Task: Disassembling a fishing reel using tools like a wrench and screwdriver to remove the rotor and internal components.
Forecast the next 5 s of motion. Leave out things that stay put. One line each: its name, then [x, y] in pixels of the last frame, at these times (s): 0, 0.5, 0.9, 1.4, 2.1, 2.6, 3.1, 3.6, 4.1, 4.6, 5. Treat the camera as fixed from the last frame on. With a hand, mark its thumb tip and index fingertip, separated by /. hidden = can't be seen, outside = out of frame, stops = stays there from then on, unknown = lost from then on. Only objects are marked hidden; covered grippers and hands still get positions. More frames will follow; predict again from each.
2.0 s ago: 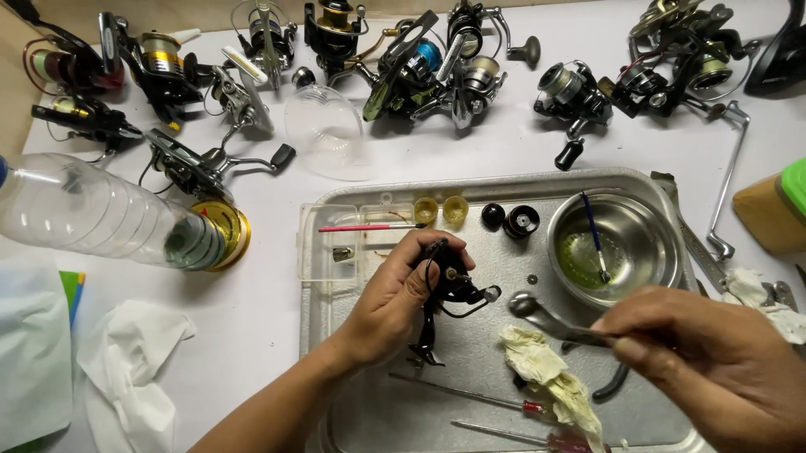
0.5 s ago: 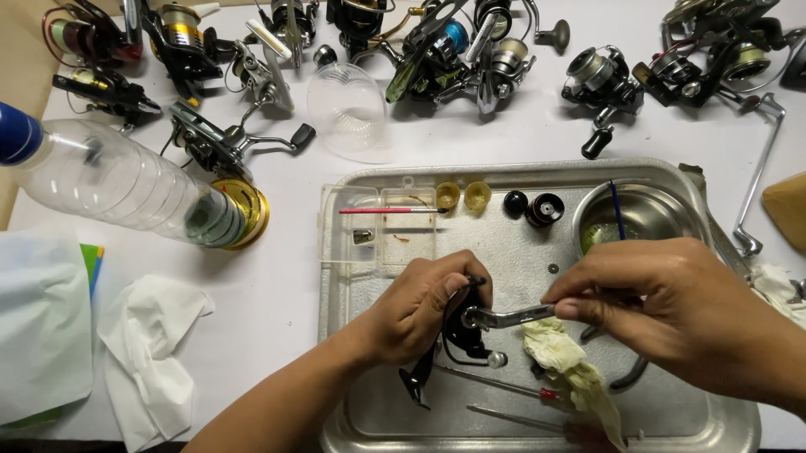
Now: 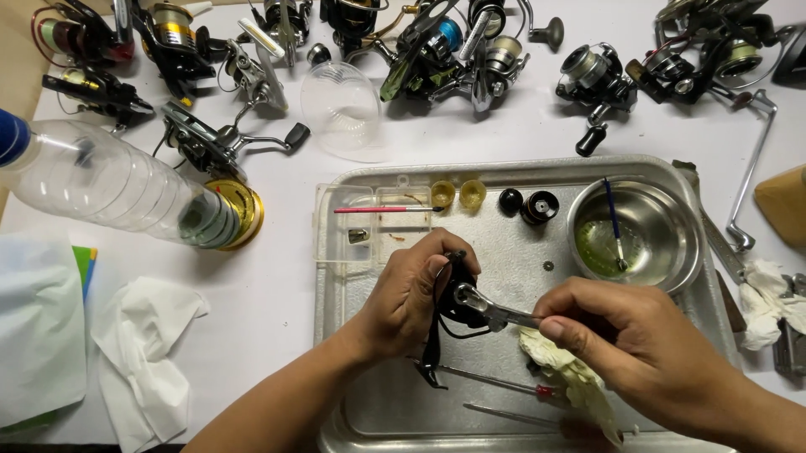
black fishing reel body: [438, 302] [441, 340] [442, 351] [437, 294] [455, 295] [447, 284] [452, 284] [456, 285] [454, 296] stops
black rotor with bail wire: [461, 299] [470, 338] [471, 355] [456, 290] [476, 299] [471, 285] [483, 282] [490, 282] [493, 293] stops
silver offset ring wrench: [531, 321] [549, 330] [541, 323] [529, 326] [778, 276] [726, 277] [735, 284] stops
left hand: [441, 258]/[476, 273] [479, 292]/[493, 317] [485, 312]/[495, 335] [432, 257]/[469, 264] [468, 276]/[478, 264] [461, 278]/[477, 254] [485, 298]/[487, 266] [492, 315]/[496, 264] [498, 331]/[493, 271] [496, 330]/[482, 273] [494, 332]/[470, 278]
right hand: [546, 325]/[542, 333] [565, 330]/[563, 319] [555, 316]/[557, 306] [542, 330]/[543, 357] [769, 252]/[771, 245] [716, 258]/[726, 263] [545, 310]/[535, 288] [506, 295]/[508, 286] [512, 305]/[514, 289] stops

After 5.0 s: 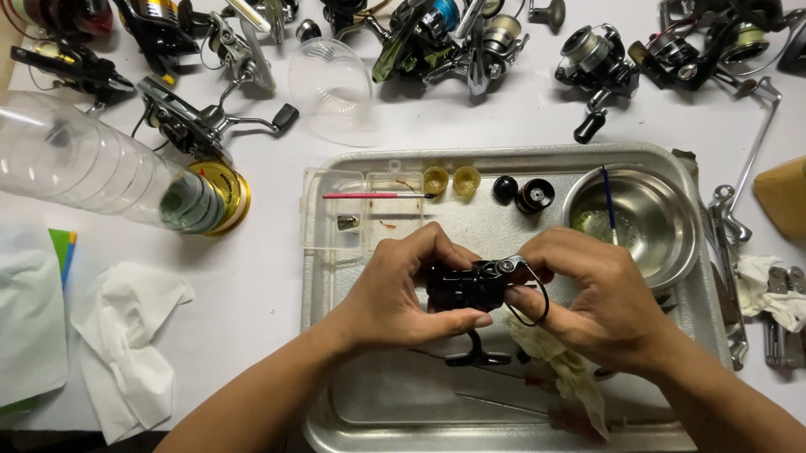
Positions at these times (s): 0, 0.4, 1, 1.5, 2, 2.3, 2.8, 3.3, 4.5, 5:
black fishing reel body: [446, 289] [446, 289] [448, 291] [450, 289] [450, 291] [452, 288] [453, 290] [452, 288] [408, 235] [434, 249]
black rotor with bail wire: [487, 284] [489, 285] [492, 288] [490, 286] [491, 286] [494, 285] [494, 287] [493, 283] [441, 223] [468, 239]
left hand: [485, 326]/[462, 269] [486, 328]/[462, 271] [489, 330]/[465, 273] [488, 329]/[465, 272] [487, 326]/[465, 269] [488, 326]/[465, 270] [490, 328]/[467, 271] [489, 324]/[464, 270] [440, 244]/[419, 210] [472, 282]/[442, 229]
right hand: [509, 294]/[508, 279] [511, 291]/[508, 286] [512, 296]/[507, 287] [512, 288]/[508, 288] [509, 299]/[507, 285] [510, 294]/[507, 286] [512, 290]/[509, 289] [509, 296]/[511, 290] [519, 249]/[519, 262] [510, 272]/[512, 264]

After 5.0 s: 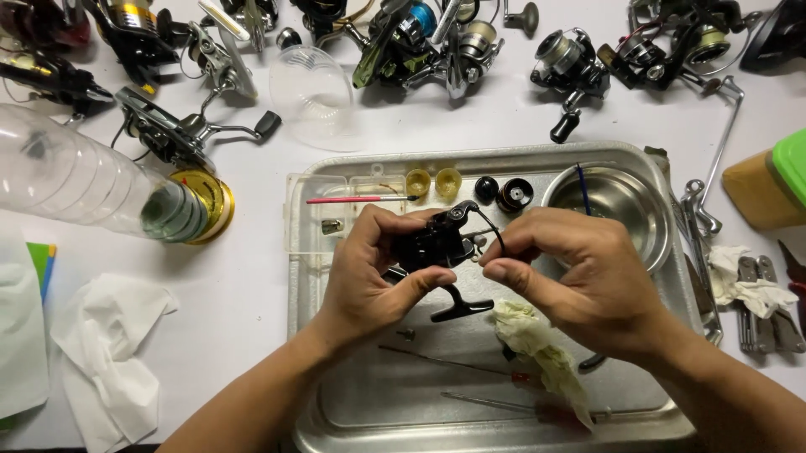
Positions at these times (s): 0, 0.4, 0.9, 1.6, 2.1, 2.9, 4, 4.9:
black fishing reel body: [413, 249] [415, 248] [418, 247] [422, 264] [433, 284] [409, 230] [411, 232] [398, 224]
black rotor with bail wire: [446, 239] [452, 240] [455, 243] [464, 264] [478, 284] [543, 214] [543, 229] [550, 223]
left hand: [450, 280]/[420, 230] [446, 277]/[428, 225] [445, 279]/[429, 231] [454, 285]/[435, 243] [464, 304]/[442, 264] [433, 256]/[408, 214] [425, 252]/[410, 215] [410, 236]/[392, 204]
right hand: [486, 269]/[488, 261] [507, 248]/[517, 248] [505, 257]/[500, 193] [445, 309]/[441, 239] [472, 305]/[469, 269] [521, 241]/[535, 182] [560, 247]/[543, 190] [577, 223]/[548, 181]

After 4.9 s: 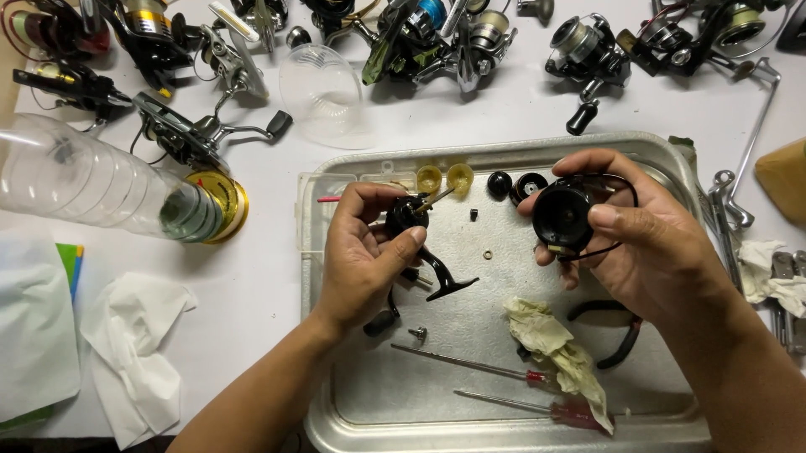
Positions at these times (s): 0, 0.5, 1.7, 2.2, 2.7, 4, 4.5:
black fishing reel body: [407, 220] [407, 219] [410, 222] [415, 227] [428, 254] [438, 264] [440, 268]
black rotor with bail wire: [563, 218] [564, 219] [564, 223] [558, 223] [543, 230] [487, 254] [489, 261]
left hand: [419, 232]/[401, 200] [420, 233]/[401, 199] [425, 237]/[408, 203] [433, 244]/[428, 201] [459, 274]/[446, 229] [461, 287]/[453, 239] [466, 292]/[458, 242]
right hand: [592, 218]/[562, 173] [593, 217]/[564, 173] [595, 228]/[560, 180] [579, 236]/[561, 183] [547, 265]/[549, 199] [490, 288]/[498, 227] [494, 296]/[502, 245]

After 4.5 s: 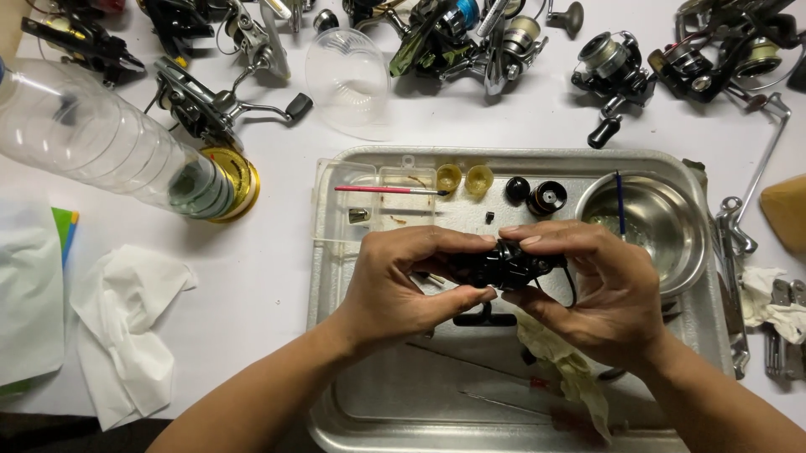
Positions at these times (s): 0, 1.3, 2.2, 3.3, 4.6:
black fishing reel body: [469, 268] [481, 280] [475, 284] [429, 217] [430, 229]
black rotor with bail wire: [514, 266] [517, 263] [515, 268] [569, 249] [577, 230]
left hand: [492, 294]/[490, 243] [502, 294]/[501, 266] [503, 308]/[488, 268] [444, 232]/[417, 204] [442, 241]/[422, 215]
right hand: [515, 300]/[531, 250] [517, 299]/[526, 233] [527, 295]/[520, 233] [602, 240]/[560, 202] [570, 252]/[598, 196]

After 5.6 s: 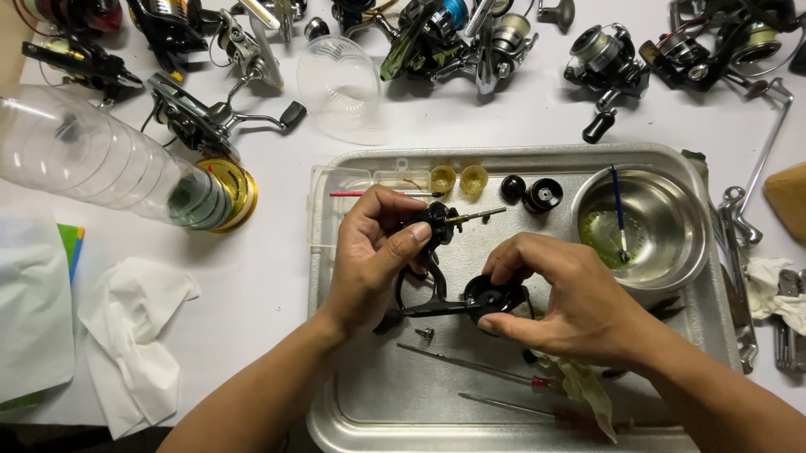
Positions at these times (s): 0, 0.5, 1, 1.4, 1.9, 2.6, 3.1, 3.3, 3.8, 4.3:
black fishing reel body: [431, 229] [434, 222] [449, 230] [455, 239] [445, 246] [383, 194] [359, 198] [355, 194] [448, 231] [523, 256]
black rotor with bail wire: [491, 299] [483, 312] [474, 289] stops
black reel crank handle: [399, 299] [399, 299] [399, 299] [399, 299] [399, 299] [399, 299] [399, 299] [399, 299] [402, 292] [404, 284]
left hand: [425, 230]/[418, 215] [432, 230]/[420, 208] [455, 251]/[440, 200] [432, 230]/[442, 209] [462, 256]/[442, 217] [359, 194]/[381, 173] [327, 182]/[376, 172] [325, 179]/[377, 167] [450, 245]/[442, 203] [415, 293]/[400, 273]
right hand: [485, 322]/[495, 286] [484, 335]/[482, 294] [501, 303]/[498, 273] [537, 260]/[525, 260] [510, 316]/[496, 288] [480, 286]/[473, 278] [411, 275]/[415, 284] [411, 272]/[416, 285] [510, 295]/[479, 264] [605, 290]/[577, 300]

